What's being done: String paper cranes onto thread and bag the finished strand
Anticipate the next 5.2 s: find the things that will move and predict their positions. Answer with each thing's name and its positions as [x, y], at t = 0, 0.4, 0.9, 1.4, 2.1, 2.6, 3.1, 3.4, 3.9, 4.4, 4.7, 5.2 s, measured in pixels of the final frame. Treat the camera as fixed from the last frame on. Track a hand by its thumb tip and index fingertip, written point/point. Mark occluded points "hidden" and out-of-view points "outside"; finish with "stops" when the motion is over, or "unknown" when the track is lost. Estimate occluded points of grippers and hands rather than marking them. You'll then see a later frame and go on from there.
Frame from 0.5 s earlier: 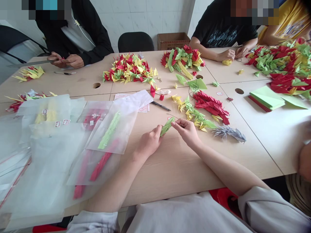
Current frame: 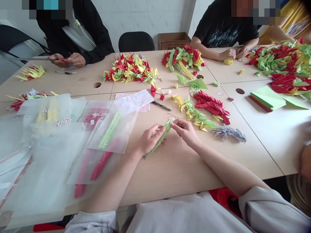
green paper crane strand on thread: [159, 140] [159, 142] [158, 147] [157, 149] [156, 152] [156, 151] [154, 149] [153, 153] [161, 143] stops
left hand: [166, 129]/[166, 131] [162, 124]/[169, 137] [163, 125]/[168, 133] [164, 126]/[168, 137] [165, 127]/[169, 141] [168, 131]/[169, 139] [167, 130]/[168, 137] [168, 131]/[171, 140] [175, 140]/[172, 135] [166, 128]/[167, 136] [168, 131]/[168, 139] [168, 131]/[168, 139]
right hand: [170, 124]/[174, 129] [170, 124]/[173, 130] [167, 129]/[167, 133] [172, 124]/[172, 127] [168, 129]/[175, 135] [171, 124]/[171, 131] [174, 120]/[171, 127] [171, 125]/[170, 132] [173, 120]/[178, 130] [177, 117]/[177, 127] [172, 121]/[174, 127] [173, 120]/[170, 122]

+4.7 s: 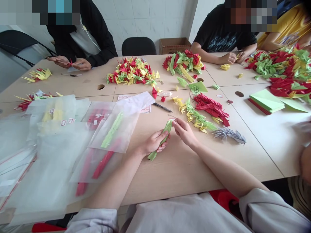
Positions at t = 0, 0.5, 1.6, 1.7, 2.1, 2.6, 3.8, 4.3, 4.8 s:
green paper crane strand on thread: [160, 140] [161, 141] [168, 123] [168, 120] [164, 115] [160, 132] [163, 135] stops
left hand: [169, 132]/[169, 139] [169, 132]/[169, 139] [165, 135]/[164, 126] [163, 135]/[163, 122] [164, 135]/[162, 122] [163, 130]/[164, 134] [151, 136]/[153, 129] [152, 138]/[153, 129] [152, 138]/[154, 133]
right hand: [172, 122]/[174, 128] [174, 121]/[171, 123] [172, 117]/[187, 121] [171, 113]/[185, 118] [170, 107]/[182, 112] [169, 121]/[171, 123] [178, 128]/[173, 128] [175, 132]/[170, 125] [173, 135]/[170, 132]

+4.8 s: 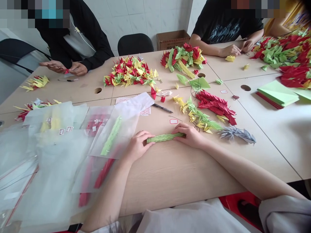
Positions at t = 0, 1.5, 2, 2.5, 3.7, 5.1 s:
left hand: [154, 142]/[155, 137] [169, 153]/[167, 139] [168, 153]/[168, 139] [167, 154]/[166, 140] [172, 154]/[170, 138] [167, 142]/[165, 136]
right hand: [175, 138]/[172, 135] [176, 150]/[170, 135] [174, 147]/[168, 137] [170, 140]/[167, 136] [182, 139]/[180, 135] [176, 152]/[172, 134]

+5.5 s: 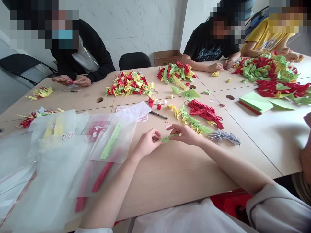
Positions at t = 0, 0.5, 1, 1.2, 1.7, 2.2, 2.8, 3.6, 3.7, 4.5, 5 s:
green paper crane strand on thread: [166, 138] [153, 144] [150, 141] [152, 145] [149, 145] [142, 136] [139, 135] [143, 126] [146, 127] [163, 125] [163, 128]
left hand: [163, 142]/[161, 138] [156, 130]/[158, 136] [150, 127]/[153, 136] [156, 132]/[156, 140] [152, 131]/[153, 139] [138, 125]/[141, 128] [133, 125]/[135, 127] [133, 127]/[149, 130] [134, 127]/[151, 130] [162, 132]/[164, 138] [162, 134]/[165, 138]
right hand: [170, 139]/[167, 131] [165, 127]/[167, 130] [157, 142]/[158, 147] [170, 118]/[170, 123] [171, 116]/[171, 122] [151, 154]/[154, 160] [153, 158]/[154, 163] [152, 155]/[153, 161] [153, 155]/[152, 160] [166, 123]/[168, 125] [165, 122]/[167, 123]

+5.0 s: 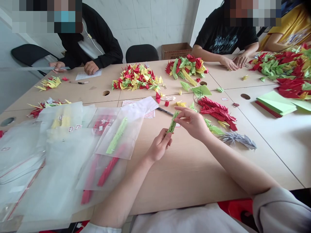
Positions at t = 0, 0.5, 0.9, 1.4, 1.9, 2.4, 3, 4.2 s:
green paper crane strand on thread: [172, 126] [167, 138] [166, 144] [165, 145] [165, 147] [170, 137] [170, 139] [171, 140]
left hand: [171, 132]/[173, 136] [170, 131]/[174, 134] [169, 131]/[176, 136] [169, 132]/[174, 137] [171, 133]/[177, 142] [165, 143]/[164, 131] [164, 142]/[165, 137] [157, 145]/[157, 142]
right hand: [176, 120]/[177, 121] [173, 125]/[174, 127] [172, 125]/[174, 127] [174, 124]/[175, 124] [177, 135]/[172, 132] [184, 137]/[182, 132] [176, 143]/[173, 135] [186, 141]/[182, 135]

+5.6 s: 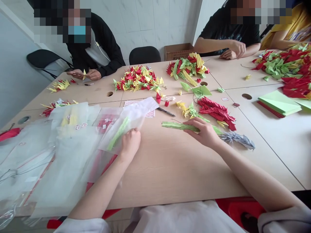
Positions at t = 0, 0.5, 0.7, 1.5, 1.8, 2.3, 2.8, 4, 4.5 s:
green paper crane strand on thread: [180, 126] [188, 125] [197, 119] [196, 140] [200, 139] [201, 146] [176, 147] [159, 149] [159, 149]
translucent plastic bag containing a green crane strand: [121, 129] [122, 128] [140, 135] [166, 143] [165, 145] [166, 145] [167, 147] stops
left hand: [138, 133]/[136, 134] [134, 127]/[133, 129] [150, 143]/[154, 138] [154, 149]/[150, 134] [155, 149]/[151, 134] [158, 155]/[150, 133] [157, 154]/[150, 133] [156, 154]/[151, 135] unknown
right hand: [186, 130]/[183, 124] [194, 128]/[191, 122] [203, 125]/[201, 118] [203, 142]/[198, 138] [206, 141]/[201, 136] [208, 146]/[202, 142] [193, 148]/[192, 142] [187, 155]/[181, 155] [187, 148]/[172, 145]

